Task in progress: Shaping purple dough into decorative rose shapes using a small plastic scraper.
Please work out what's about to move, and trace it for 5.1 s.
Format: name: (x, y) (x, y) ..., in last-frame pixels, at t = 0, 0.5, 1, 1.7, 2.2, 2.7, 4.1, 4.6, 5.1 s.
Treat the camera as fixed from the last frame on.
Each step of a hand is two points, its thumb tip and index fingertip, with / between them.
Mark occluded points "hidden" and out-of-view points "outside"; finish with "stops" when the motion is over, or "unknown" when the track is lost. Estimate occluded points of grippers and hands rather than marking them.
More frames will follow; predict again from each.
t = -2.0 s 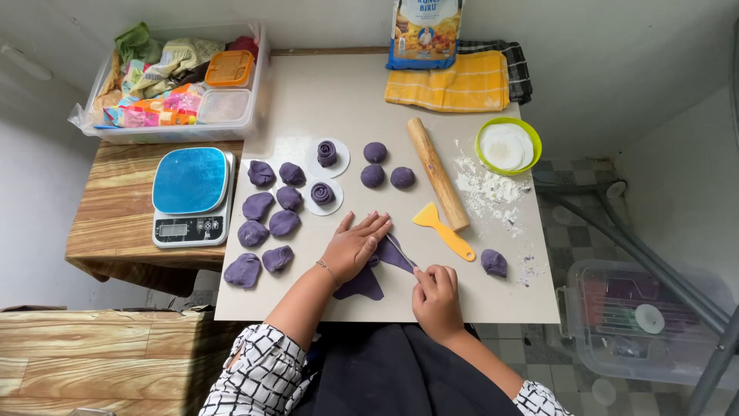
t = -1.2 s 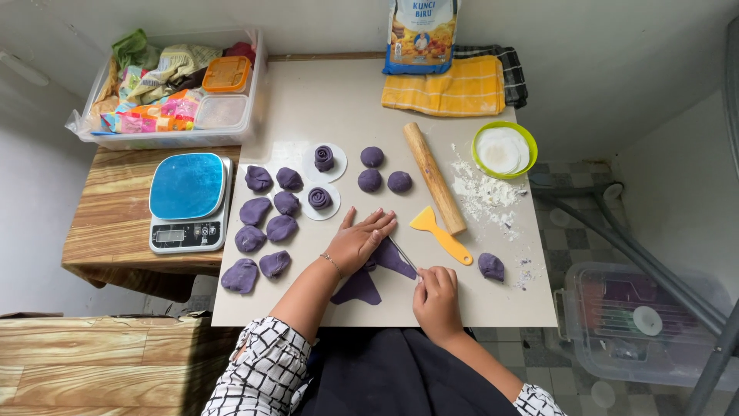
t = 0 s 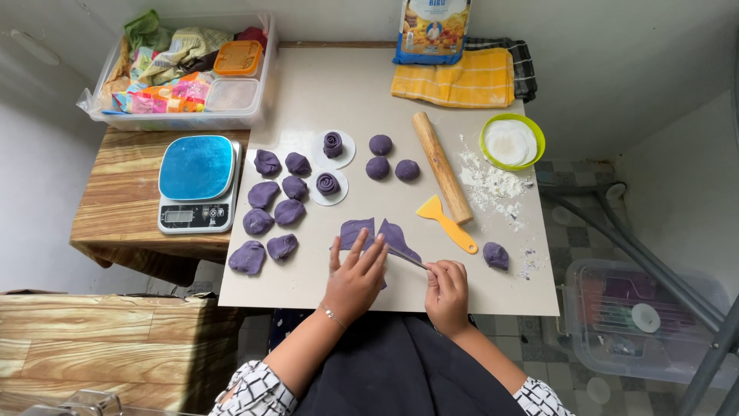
thin metal rod: (410, 259) (392, 245) (395, 243) (399, 243) (400, 241) (401, 242) stops
left hand: (381, 265)/(389, 246) (406, 266)/(396, 242) (410, 253)/(392, 230) (413, 248)/(395, 227) (415, 254)/(399, 226) (409, 267)/(402, 238) (421, 265)/(411, 233) (425, 263)/(413, 231) (423, 292)/(421, 261)
right hand: (432, 269)/(424, 267) (412, 277)/(408, 272) (417, 276)/(415, 277) (422, 271)/(422, 277) (421, 273)/(419, 274) (425, 272)/(423, 274) (433, 274)/(429, 274) (439, 269)/(434, 267) (446, 270)/(436, 261)

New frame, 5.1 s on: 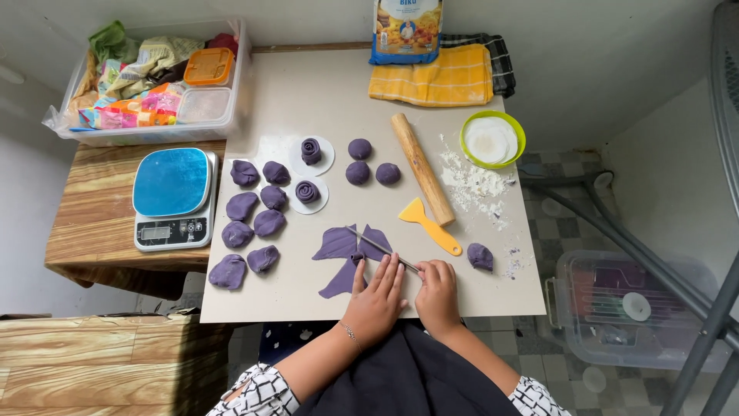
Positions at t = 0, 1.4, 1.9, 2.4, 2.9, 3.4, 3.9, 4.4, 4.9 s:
thin metal rod: (386, 250) (387, 254) (388, 250) (391, 244) (392, 241) (393, 241) (397, 232) (394, 242) (393, 244)
left hand: (405, 298)/(402, 267) (354, 263)/(357, 231) (357, 273)/(358, 234) (358, 255)/(363, 223) (355, 244)/(365, 217) stops
right hand: (428, 275)/(417, 266) (417, 273)/(400, 260) (416, 265)/(402, 258) (418, 260)/(406, 250) (416, 259)/(405, 246) (418, 259)/(406, 245) (426, 257)/(417, 247) (424, 259)/(414, 251) (420, 259)/(410, 252)

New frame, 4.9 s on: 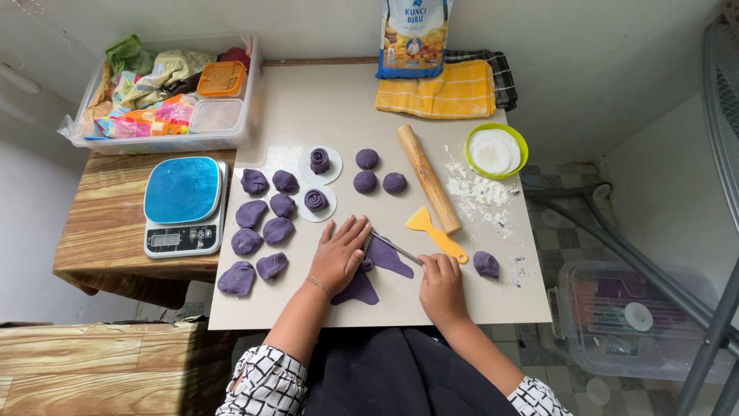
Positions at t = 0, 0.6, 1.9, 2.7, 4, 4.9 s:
thin metal rod: (403, 252) (400, 251) (403, 249) (392, 269) (397, 258) (401, 251)
left hand: (364, 252)/(371, 225) (361, 247)/(365, 223) (369, 250)/(378, 222) (355, 271)/(366, 253) (365, 263)/(376, 244) (368, 251)/(383, 230)
right hand: (429, 266)/(420, 260) (430, 267)/(419, 261) (427, 262)/(419, 253) (415, 280)/(402, 276) (419, 273)/(406, 263) (424, 266)/(411, 253)

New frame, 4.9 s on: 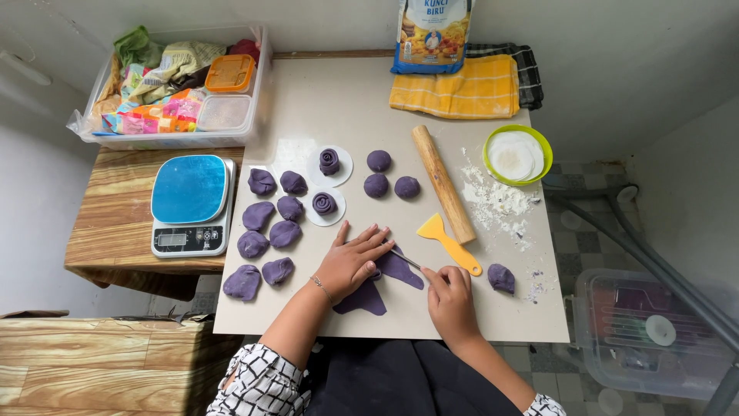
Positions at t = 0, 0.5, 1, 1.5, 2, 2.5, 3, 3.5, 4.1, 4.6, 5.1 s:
thin metal rod: (412, 263) (416, 263) (410, 270) (375, 266) (370, 269) (363, 267) (364, 266) (355, 260) (353, 260) (351, 250) (355, 248)
left hand: (377, 265)/(394, 241) (381, 252)/(400, 233) (366, 275)/(380, 244) (359, 316)/(346, 273) (376, 321)/(352, 282) (388, 314)/(352, 270) (385, 310)/(353, 268) (385, 291)/(349, 255) (388, 301)/(356, 259) (379, 278)/(350, 241) (372, 276)/(348, 239)
right hand: (436, 281)/(423, 267) (440, 278)/(429, 265) (437, 282)/(427, 272) (409, 256)/(385, 260) (392, 258)/(380, 263) (391, 256)/(379, 255) (388, 255)/(385, 258) (400, 258)/(379, 245) (381, 264)/(377, 244) (376, 253)/(373, 229) (388, 237)/(386, 235)

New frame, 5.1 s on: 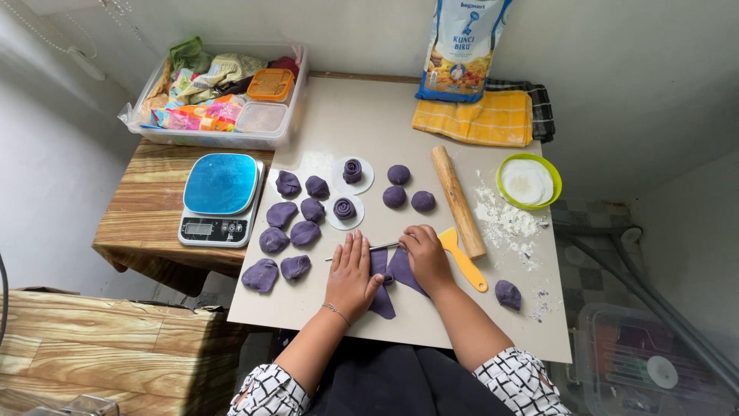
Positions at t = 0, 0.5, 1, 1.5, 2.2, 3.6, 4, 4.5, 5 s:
thin metal rod: (372, 250) (368, 270) (365, 263) (364, 256) (359, 250) (423, 263) (441, 252) (446, 243) (443, 246)
left hand: (387, 276)/(366, 241) (392, 312)/(369, 272) (391, 296)/(363, 258) (389, 294)/(368, 258) (389, 278)/(360, 247) (368, 306)/(359, 274) (373, 308)/(359, 275) (373, 307)/(362, 274) (378, 305)/(365, 274)
right hand: (403, 243)/(402, 242) (403, 256)/(397, 254) (407, 261)/(393, 253) (393, 261)/(388, 242) (387, 263)/(380, 242) (455, 284)/(451, 284) (463, 286)/(459, 283) (459, 283)/(459, 277) (460, 283)/(457, 277)

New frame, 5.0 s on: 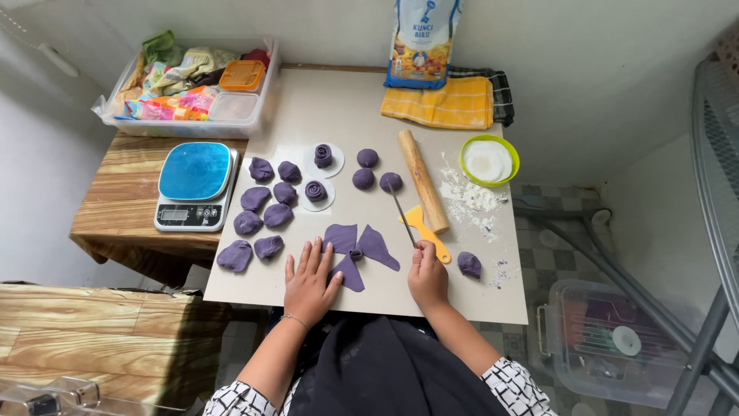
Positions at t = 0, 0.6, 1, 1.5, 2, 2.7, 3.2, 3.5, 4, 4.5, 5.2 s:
thin metal rod: (404, 218) (406, 217) (385, 227) (370, 250) (374, 249) (376, 246) (381, 242) (385, 241) (388, 241) stops
left hand: (342, 274)/(331, 246) (345, 270)/(334, 240) (339, 266)/(334, 240) (353, 251)/(353, 228) (352, 244)/(361, 224) (355, 237)/(366, 222) (354, 245)/(364, 220) (357, 240)/(368, 220) (357, 233)/(372, 214) (357, 233)/(374, 220) (353, 230)/(372, 212)
right hand: (420, 251)/(418, 248) (423, 249)/(420, 244) (405, 260)/(405, 254) (387, 271)/(388, 276) (391, 274)/(384, 260) (389, 271)/(382, 261) (399, 263)/(390, 253) (405, 258)/(395, 249) (404, 258)/(398, 247) (406, 256)/(404, 246) (409, 257)/(405, 246)

